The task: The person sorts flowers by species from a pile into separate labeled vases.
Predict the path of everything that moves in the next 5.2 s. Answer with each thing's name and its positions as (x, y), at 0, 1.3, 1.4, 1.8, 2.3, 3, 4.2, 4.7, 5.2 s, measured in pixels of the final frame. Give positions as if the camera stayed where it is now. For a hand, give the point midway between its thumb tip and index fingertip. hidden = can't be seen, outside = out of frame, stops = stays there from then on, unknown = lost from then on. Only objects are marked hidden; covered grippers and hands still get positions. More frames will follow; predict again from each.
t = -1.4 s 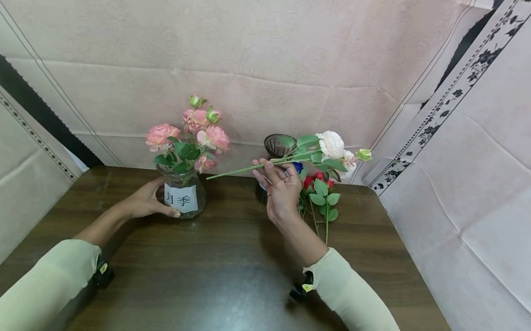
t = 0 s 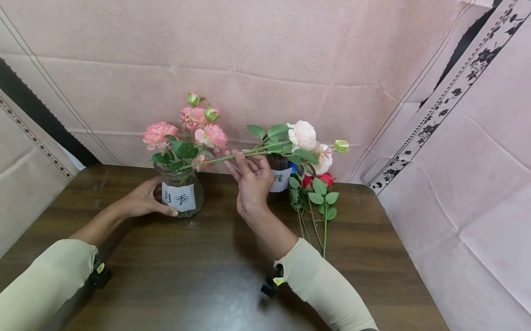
pale peach flower sprig: (284, 145) (210, 150) (207, 150) (199, 153) stops
left hand: (177, 195) (177, 194) (177, 194) (178, 195) (176, 194) (155, 187) (218, 205) (228, 197) (245, 191)
right hand: (238, 150) (182, 171) (184, 173) (193, 187) (212, 193) (262, 187) (321, 197) (328, 202) (330, 211)

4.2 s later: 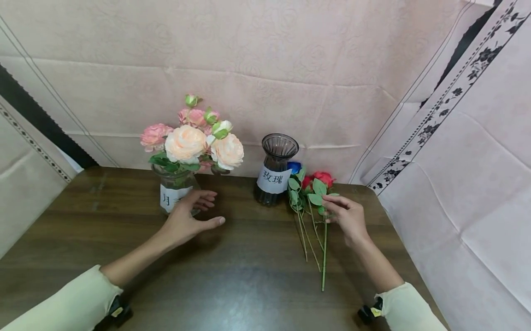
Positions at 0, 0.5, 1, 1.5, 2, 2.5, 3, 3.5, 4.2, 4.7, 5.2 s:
large red rose: (323, 200) (323, 200) (323, 200) (323, 200) (323, 200) (325, 204) (328, 205) (335, 205) (348, 197) (351, 190) (357, 180)
left hand: (217, 207) (227, 199) (244, 193) (251, 188) (256, 185) (269, 181) stops
right hand: (321, 198) (329, 204) (330, 212) (329, 222) (324, 231) (320, 235) (322, 235) (324, 231) (327, 212) (327, 196) (332, 180)

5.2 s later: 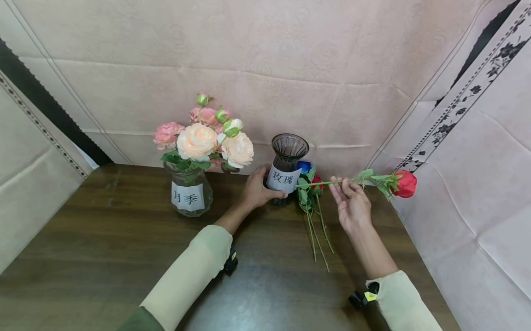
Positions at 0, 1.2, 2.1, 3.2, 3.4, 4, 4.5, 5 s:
large red rose: (368, 180) (386, 151) (379, 130) (333, 134) stops
right hand: (342, 179) (341, 146) (325, 138) (313, 173) (316, 179) (326, 196) (330, 212) (319, 223)

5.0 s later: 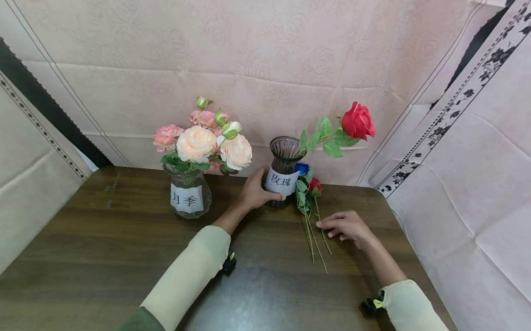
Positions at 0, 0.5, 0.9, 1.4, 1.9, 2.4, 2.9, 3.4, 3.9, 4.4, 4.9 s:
small red rosebud: (317, 201) (318, 201) (325, 197) (346, 189) (364, 182) (373, 168) (373, 153) (367, 145) (357, 140) (341, 142) (340, 148)
right hand: (317, 224) (318, 225) (320, 222) (329, 208) (338, 192) (341, 175) (338, 159) (331, 150) (316, 151) (303, 149) (303, 154)

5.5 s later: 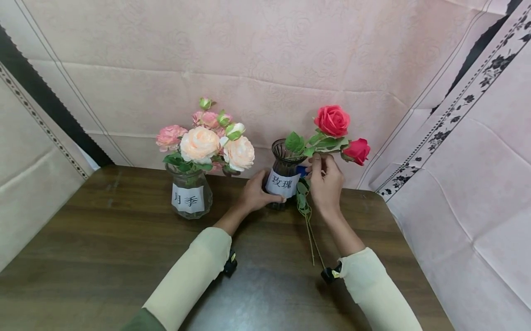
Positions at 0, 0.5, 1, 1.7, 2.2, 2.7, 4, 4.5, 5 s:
small red rosebud: (339, 150) (335, 148) (327, 150) stops
blue rose: (303, 188) (303, 188) (303, 188) (303, 188) (303, 189) (318, 185) (383, 166) (381, 154) (361, 145)
right hand: (312, 156) (309, 157) (306, 171) (311, 208) (303, 228) (305, 222) (341, 167) (333, 155) (314, 155)

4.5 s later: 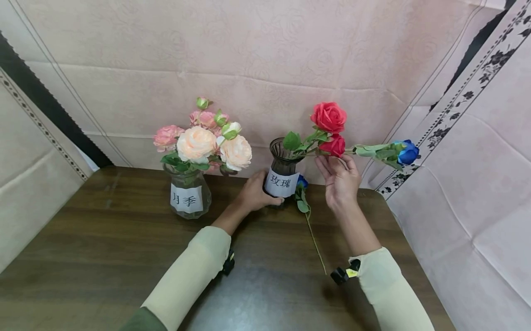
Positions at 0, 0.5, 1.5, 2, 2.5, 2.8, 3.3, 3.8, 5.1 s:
blue rose: (380, 152) (360, 143) (351, 137) (339, 133) (336, 137) stops
right hand: (331, 154) (312, 153) (307, 149) (306, 149) (306, 169) (310, 185) (311, 211) (309, 231) (308, 227)

